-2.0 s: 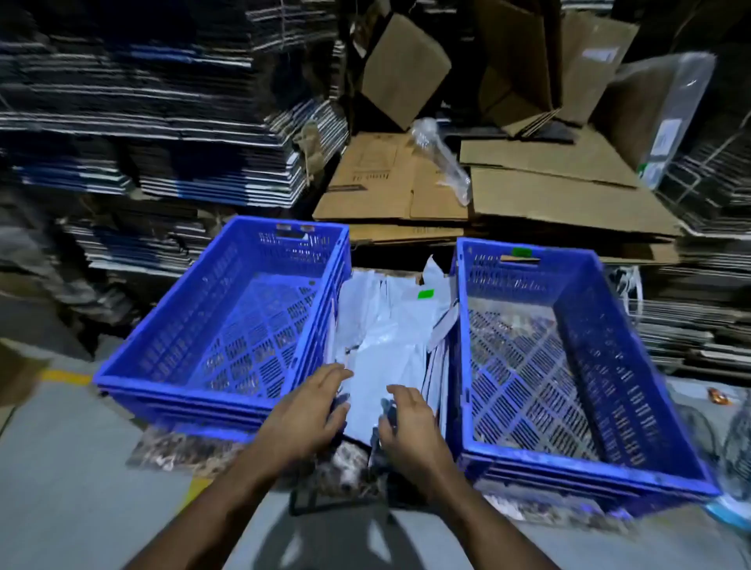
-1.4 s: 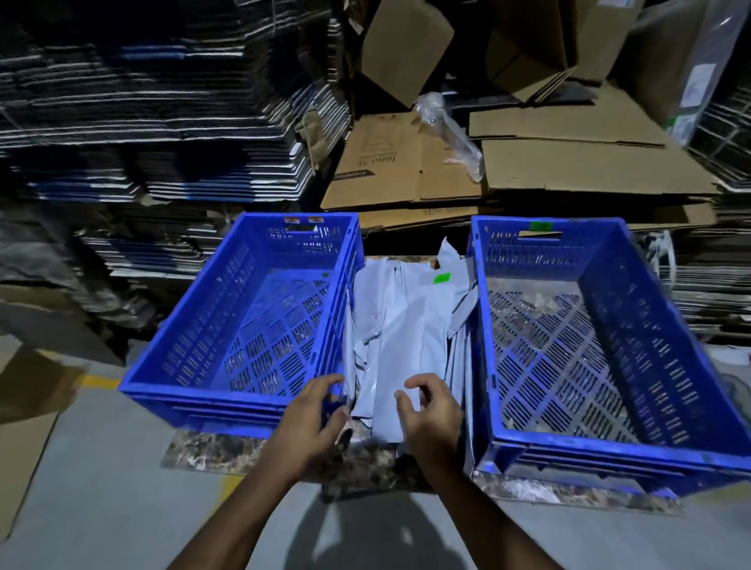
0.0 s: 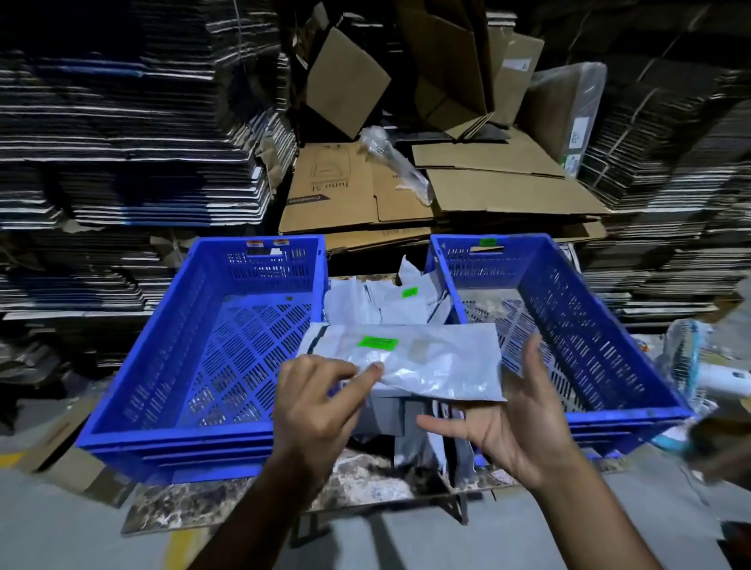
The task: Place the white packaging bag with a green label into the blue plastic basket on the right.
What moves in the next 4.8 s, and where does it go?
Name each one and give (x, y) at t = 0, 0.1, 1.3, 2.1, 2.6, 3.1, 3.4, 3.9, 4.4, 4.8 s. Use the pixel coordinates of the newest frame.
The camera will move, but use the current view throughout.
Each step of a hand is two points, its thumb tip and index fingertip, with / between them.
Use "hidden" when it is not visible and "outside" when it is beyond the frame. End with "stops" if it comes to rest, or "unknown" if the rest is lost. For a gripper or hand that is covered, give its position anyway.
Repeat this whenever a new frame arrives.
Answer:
white packaging bag with green label: (402, 360) (407, 357) (408, 373) (478, 304) (474, 319) stops
white packaging bag with green label: hidden hidden hidden (403, 349) (403, 349) (403, 349) (396, 347) (428, 409) (426, 363) (437, 342)
left hand: (356, 372)/(371, 357) (371, 379)/(387, 367) (374, 388)/(372, 369) (428, 335)/(422, 328) (408, 356)/(407, 349) (377, 427)/(386, 421) (356, 424)/(358, 419) (376, 362)/(383, 354) (403, 359)/(384, 331) (405, 358)/(411, 354)
right hand: (510, 331)/(439, 339) (456, 356)/(442, 347) (433, 378)/(423, 361) (497, 325)/(499, 313) (497, 300)/(491, 294) (404, 384)/(407, 370) (396, 363)/(406, 355) (452, 393)/(459, 361) (480, 388)/(466, 365) (451, 410)/(438, 399)

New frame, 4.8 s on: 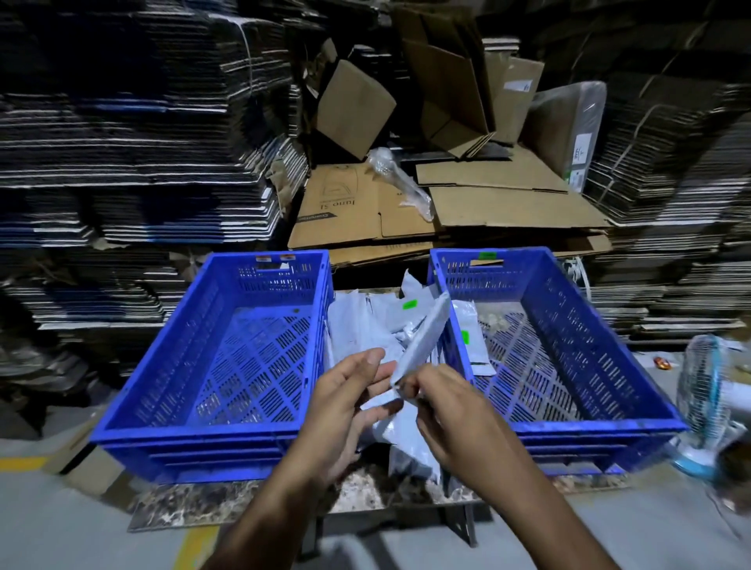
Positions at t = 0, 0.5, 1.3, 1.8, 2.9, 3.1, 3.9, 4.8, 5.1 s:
white packaging bag with green label: (417, 347) (402, 338) (362, 357) (383, 385) (477, 326) (470, 319) stops
white packaging bag with green label: hidden hidden hidden hidden (433, 326) (431, 321) (380, 308) (391, 362) (397, 347)
left hand: (379, 359)/(390, 357) (351, 346)/(379, 347) (337, 343)/(347, 331) (361, 376)/(363, 353) (418, 353)/(407, 344) (431, 335)/(415, 318) (334, 268)/(343, 273) (361, 345)/(376, 335) (372, 340)/(373, 326)
right hand: (423, 409)/(407, 397) (439, 455)/(387, 408) (415, 392)/(431, 357) (417, 388)/(428, 350) (499, 320)/(500, 319) (489, 318)/(486, 311) (397, 335)/(411, 292) (431, 327)/(413, 324) (424, 349)/(428, 325)

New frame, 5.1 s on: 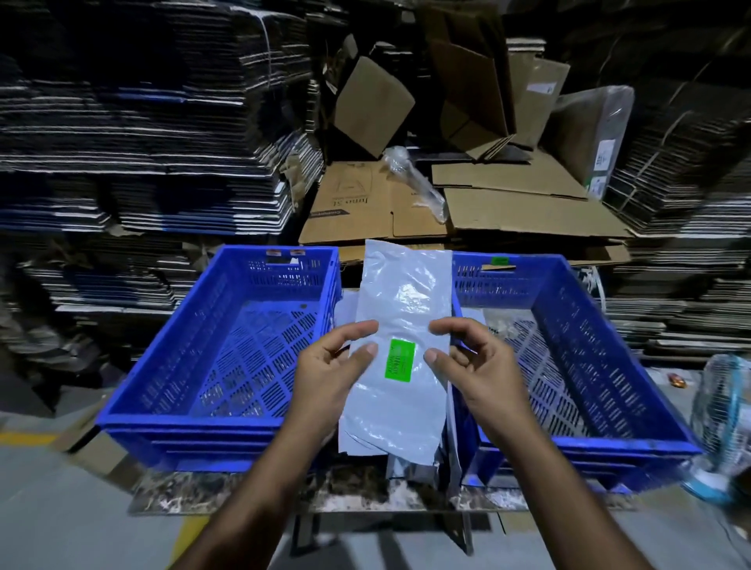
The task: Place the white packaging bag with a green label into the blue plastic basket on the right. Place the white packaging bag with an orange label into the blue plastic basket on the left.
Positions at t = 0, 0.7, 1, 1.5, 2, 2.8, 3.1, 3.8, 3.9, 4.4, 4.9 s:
white packaging bag with green label: (399, 350) (394, 344) (382, 332) (527, 306) (481, 327) (480, 337) stops
white packaging bag with orange label: hidden hidden hidden hidden hidden (429, 348) (424, 359) (401, 382) (401, 381) (398, 364) (401, 360)
left hand: (374, 341)/(375, 327) (351, 354)/(347, 336) (356, 361)/(349, 335) (423, 392)/(426, 380) (471, 331)/(460, 308) (370, 359)/(372, 339) (330, 377)/(335, 354) (370, 369)/(373, 352) (369, 365)/(372, 349) (375, 371)/(330, 328) (391, 359)/(390, 350)
right hand: (426, 354)/(432, 330) (463, 306)/(476, 284) (412, 371)/(421, 349) (535, 331)/(537, 316) (510, 324)/(509, 327) (413, 375)/(416, 369) (435, 397)/(428, 377) (434, 389)/(431, 364) (435, 379)/(428, 359) (445, 376)/(443, 375) (455, 336)/(483, 301)

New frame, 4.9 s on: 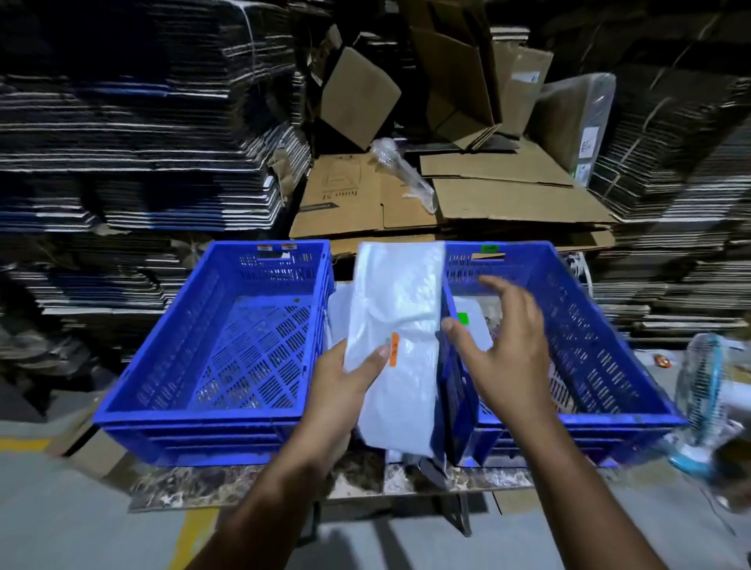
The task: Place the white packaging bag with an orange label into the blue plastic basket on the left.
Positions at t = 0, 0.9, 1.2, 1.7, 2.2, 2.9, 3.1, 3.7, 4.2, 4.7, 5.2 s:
white packaging bag with orange label: (397, 347) (397, 353) (333, 347) (248, 326) (238, 331) stops
white packaging bag with orange label: hidden hidden hidden hidden hidden (419, 343) (420, 348) (419, 349) (379, 354) (420, 369) (379, 299)
left hand: (386, 344)/(385, 336) (388, 350)/(390, 339) (290, 341)/(292, 334) (165, 334)/(175, 313) (163, 324)/(176, 306) (319, 368)/(310, 351) (326, 381)/(313, 357) (339, 370)/(339, 349) (349, 346)/(350, 332) (366, 361)/(339, 294) (339, 348)/(339, 334)
right hand: (448, 319)/(475, 285) (453, 358)/(449, 316) (362, 350)/(353, 316) (245, 321)/(255, 303) (248, 314)/(262, 295) (405, 374)/(419, 363) (423, 373)/(420, 364) (420, 315)/(425, 326) (405, 333)/(402, 323) (421, 350)/(412, 346) (390, 350)/(402, 331)

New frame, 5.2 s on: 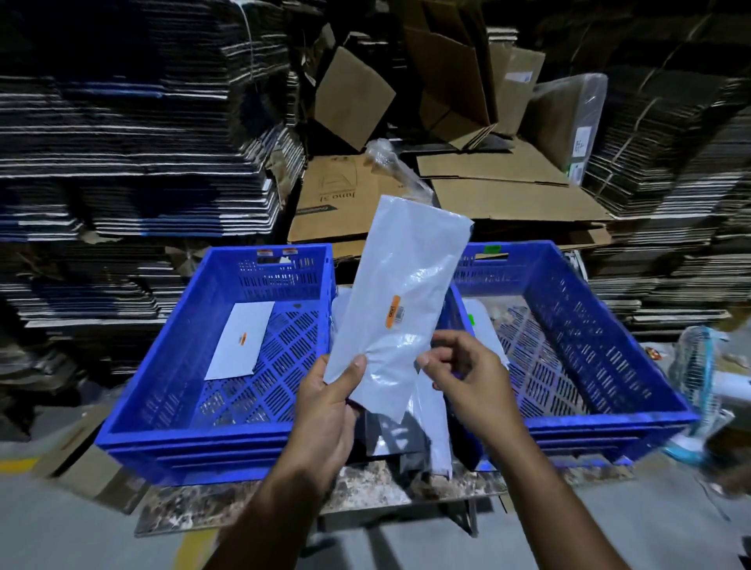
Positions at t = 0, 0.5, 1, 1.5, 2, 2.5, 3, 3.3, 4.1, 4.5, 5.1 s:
white packaging bag with orange label: (399, 306) (318, 330) (258, 332) (240, 336) stops
white packaging bag with green label: (393, 433) (393, 433) (393, 433) (393, 433) (393, 433) (386, 390) (400, 355) (398, 358) (422, 356) (358, 336) (269, 334)
left hand: (365, 359)/(361, 343) (281, 372)/(284, 370) (165, 352)/(167, 334) (171, 347)/(170, 321) (234, 361)/(236, 336) (320, 378)/(325, 358) (340, 375)/(339, 354) (371, 359)/(370, 346) (369, 366)/(365, 347) (335, 374)/(331, 353) (188, 394)/(186, 381)
right hand: (418, 359)/(428, 339) (332, 352)/(336, 339) (265, 340)/(263, 321) (251, 334)/(257, 315) (325, 325)/(316, 321) (396, 406)/(417, 400) (410, 371)/(426, 360) (421, 385)/(417, 368) (439, 324)/(436, 301) (395, 362)/(410, 331) (301, 325)/(317, 345)

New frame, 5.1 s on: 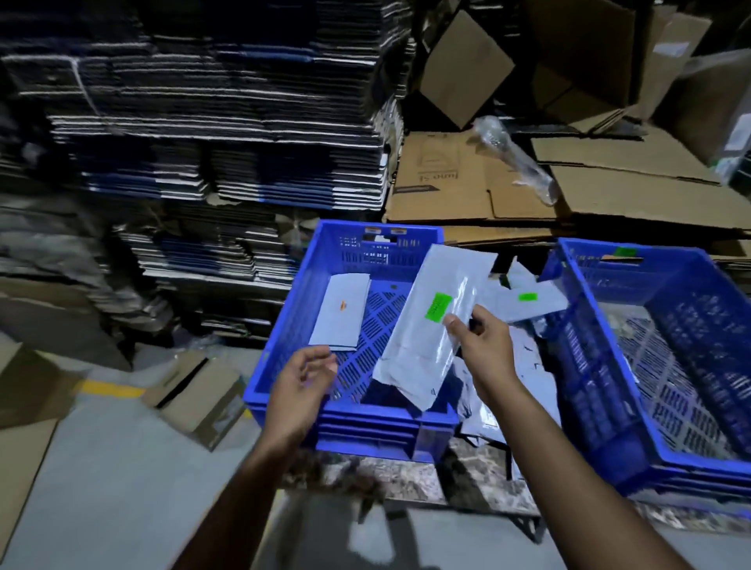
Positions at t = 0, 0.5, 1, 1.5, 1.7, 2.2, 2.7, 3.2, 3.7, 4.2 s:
white packaging bag with green label: (432, 323) (397, 286) (644, 259) (614, 329) stops
white packaging bag with orange label: hidden hidden (504, 386) (504, 386) (504, 386) (495, 384) (523, 325) (569, 353) (629, 361) (551, 309)
left hand: (333, 368)/(332, 356) (324, 324)/(316, 305) (520, 305)/(521, 288) (539, 311)/(544, 294) (531, 306)/(535, 287) (476, 296)/(479, 279) (474, 315)/(485, 301) (538, 361)/(529, 327) (601, 355)/(576, 279) (529, 335)/(516, 336)
right hand: (448, 315)/(464, 338) (417, 283)/(408, 285) (668, 269)/(667, 265) (630, 320)/(631, 318) (644, 292)/(646, 288) (497, 377)/(527, 376) (541, 344)/(544, 324) (609, 384)/(618, 362) (656, 355)/(636, 330) (565, 334)/(562, 309)

